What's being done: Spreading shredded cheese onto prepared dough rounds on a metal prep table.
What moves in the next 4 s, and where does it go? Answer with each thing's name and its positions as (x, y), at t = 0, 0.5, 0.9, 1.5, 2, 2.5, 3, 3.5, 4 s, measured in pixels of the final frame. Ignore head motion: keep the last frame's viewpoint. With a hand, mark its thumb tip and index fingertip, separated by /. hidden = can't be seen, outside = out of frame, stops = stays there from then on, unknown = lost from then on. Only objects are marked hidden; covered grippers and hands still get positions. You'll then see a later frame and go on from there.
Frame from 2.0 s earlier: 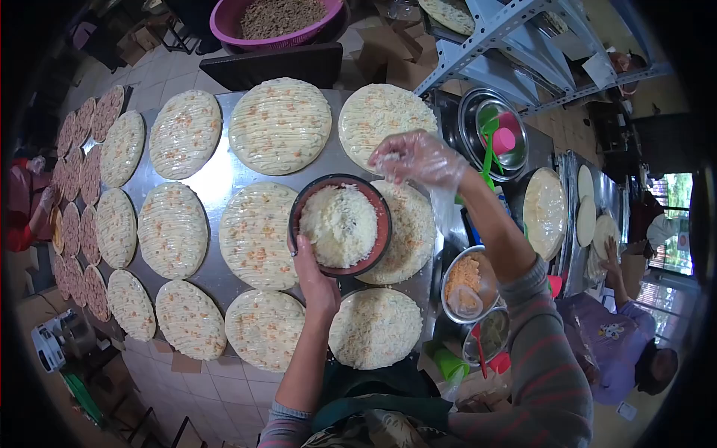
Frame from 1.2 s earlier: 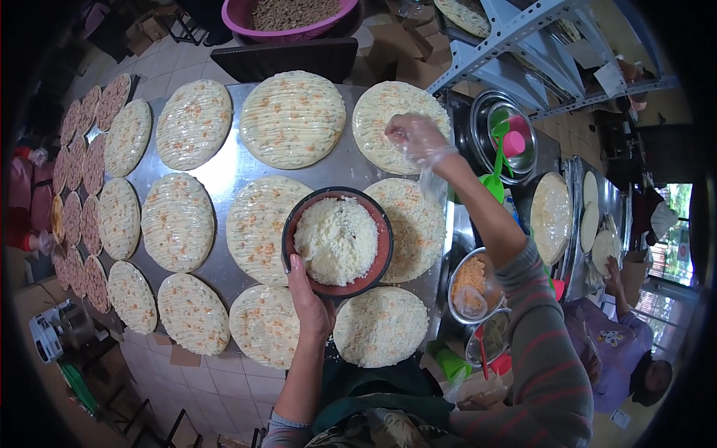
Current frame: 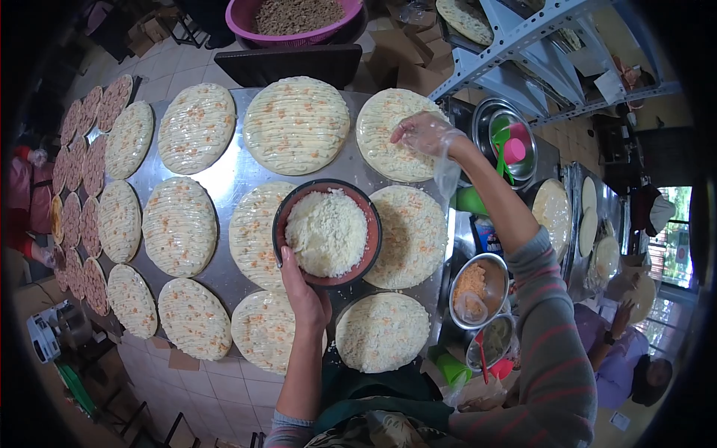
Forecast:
red and black bowl of shredded cheese: (327, 233) (323, 251) (334, 251) (349, 222) (354, 213) (338, 218) (325, 240) (312, 262) (301, 339)
left hand: (280, 251)/(297, 228) (275, 269)/(290, 247) (284, 267)/(299, 246) (302, 237)/(316, 220) (313, 224)/(313, 204) (293, 231)/(308, 212) unknown
right hand: (399, 141)/(395, 140) (381, 138)/(372, 138) (376, 119)/(368, 116) (354, 258)/(345, 241) (353, 250)/(341, 233) (403, 112)/(404, 113) (381, 91)/(378, 91) (335, 191)/(331, 192) (296, 374)/(277, 356)

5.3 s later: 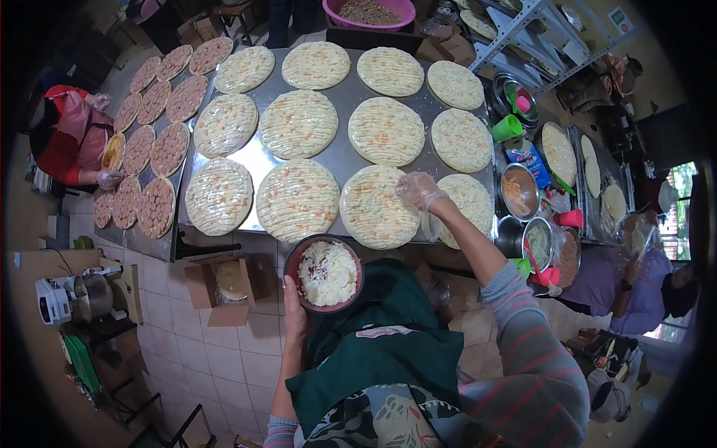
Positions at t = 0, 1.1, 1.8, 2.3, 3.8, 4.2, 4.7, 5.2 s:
red and black bowl of shredded cheese: (325, 274) (315, 279) (350, 251) (354, 255) (357, 265) (361, 266) (344, 274) (353, 277)
left hand: (284, 278)/(304, 263) (272, 285)/(291, 269) (315, 250)/(321, 235) (319, 248)/(327, 235) (327, 257)/(333, 243) (329, 256)/(336, 242) (311, 262)/(322, 253) (327, 263)/(335, 257)
right hand: (398, 190)/(397, 188) (413, 184)/(410, 185) (346, 289)/(336, 269) (375, 243)/(363, 242) (349, 298)/(346, 284) (350, 284)/(345, 275) (405, 227)/(401, 222) (394, 236)/(388, 233)

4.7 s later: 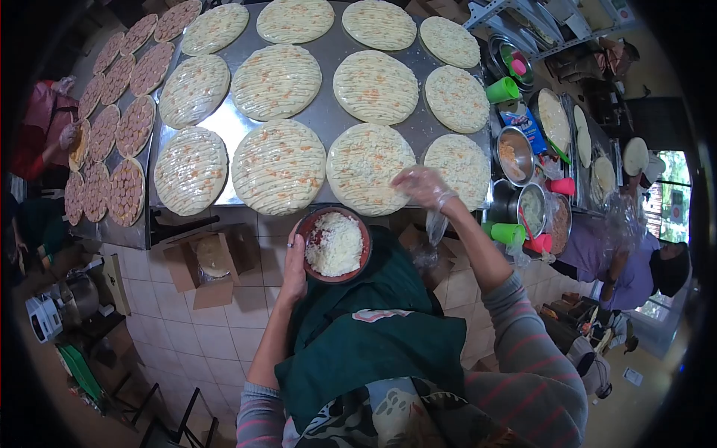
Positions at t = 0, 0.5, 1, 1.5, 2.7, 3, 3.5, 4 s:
red and black bowl of shredded cheese: (334, 245) (342, 246) (360, 242) (361, 242) (363, 244) (359, 244) (356, 244) (352, 246)
left hand: (297, 235)/(308, 223) (314, 234)/(321, 225) (334, 225)/(338, 218) (334, 226)/(341, 220) (336, 228)/(342, 220) (332, 230)/(337, 222) (329, 232)/(334, 223) (324, 234)/(329, 225)
right hand: (398, 191)/(393, 186) (386, 202)/(379, 198) (387, 194)/(382, 191) (375, 202)/(365, 196) (386, 193)/(384, 193) (356, 179)/(354, 177) (367, 193)/(365, 192) (380, 184)/(371, 177)

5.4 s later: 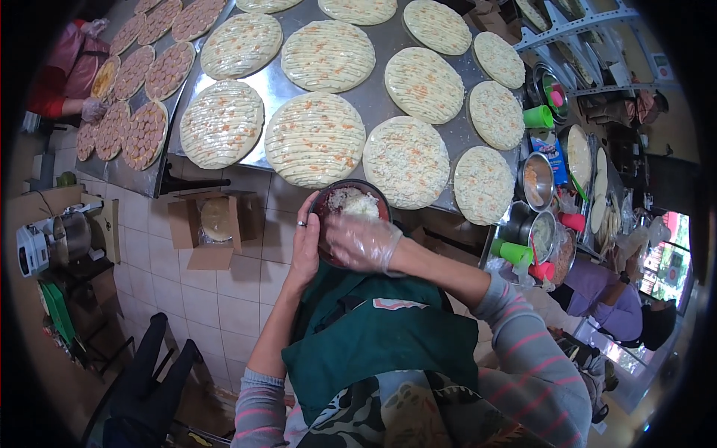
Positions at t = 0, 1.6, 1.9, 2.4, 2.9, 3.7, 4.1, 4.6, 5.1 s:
red and black bowl of shredded cheese: (350, 222) (329, 238) (328, 238) (332, 228) (374, 212) (381, 221) (389, 220) (390, 217) (412, 197)
left hand: (313, 213)/(319, 194) (286, 232)/(301, 218) (283, 231)/(300, 220) (288, 221)/(305, 209) (333, 203)/(339, 180) (338, 206)/(352, 188) (343, 205)/(359, 188) (348, 203)/(358, 183) (377, 173)/(386, 163)
right hand: (339, 250)/(330, 234) (414, 124)/(412, 122) (435, 157)/(432, 154) (425, 154)/(420, 151) (389, 219)/(372, 196) (403, 248)/(401, 241) (393, 214)/(385, 200) (394, 235)/(400, 211) (407, 216)/(397, 206)

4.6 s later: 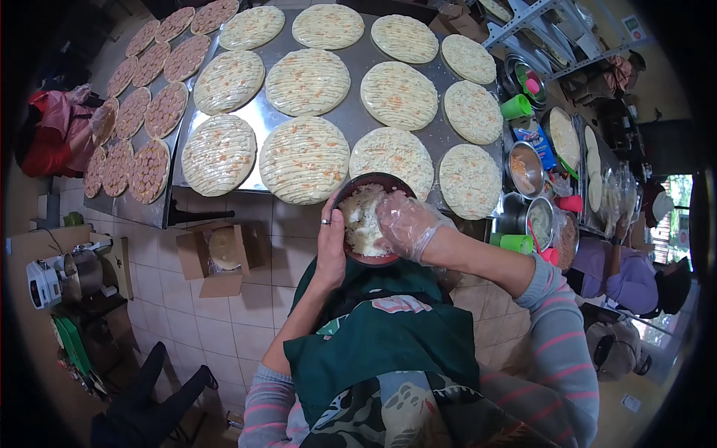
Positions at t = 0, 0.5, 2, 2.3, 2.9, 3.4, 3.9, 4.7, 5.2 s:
red and black bowl of shredded cheese: (375, 220) (394, 199) (357, 181) (360, 179) (361, 183) (369, 148) (381, 140) (367, 152) (364, 149)
left hand: (334, 210)/(343, 193) (357, 181)/(367, 172) (311, 179)/(323, 173) (314, 176)/(326, 173) (317, 179)/(326, 175) (331, 149)/(337, 142) (344, 136)/(350, 131) (325, 152)/(334, 147) unknown
right hand: (383, 236)/(386, 213) (393, 217)/(382, 209) (402, 71)/(397, 73) (412, 76)/(410, 77) (376, 78)/(373, 78) (373, 135)/(373, 129) (395, 108)/(387, 110) (416, 76)/(413, 76) (427, 90)/(423, 91)

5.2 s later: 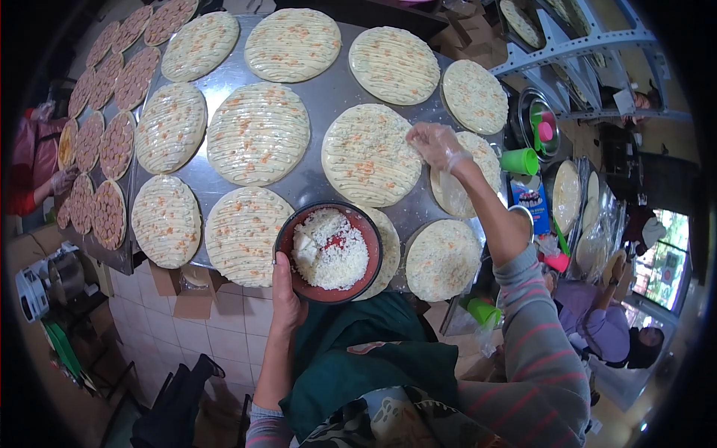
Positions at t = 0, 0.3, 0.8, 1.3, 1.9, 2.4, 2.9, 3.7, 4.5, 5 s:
red and black bowl of shredded cheese: (317, 249) (314, 247) (314, 234) (314, 219) (310, 213) (291, 226) (272, 239) (268, 242) (304, 224) (272, 222)
right hand: (416, 143)/(411, 143) (421, 163)/(417, 162) (398, 158)/(393, 153) (311, 234)/(318, 212) (347, 191)/(342, 185) (420, 178)/(418, 175) (415, 187)/(412, 181) (371, 187)/(365, 184) (298, 246)/(295, 226) (367, 151)/(368, 149)

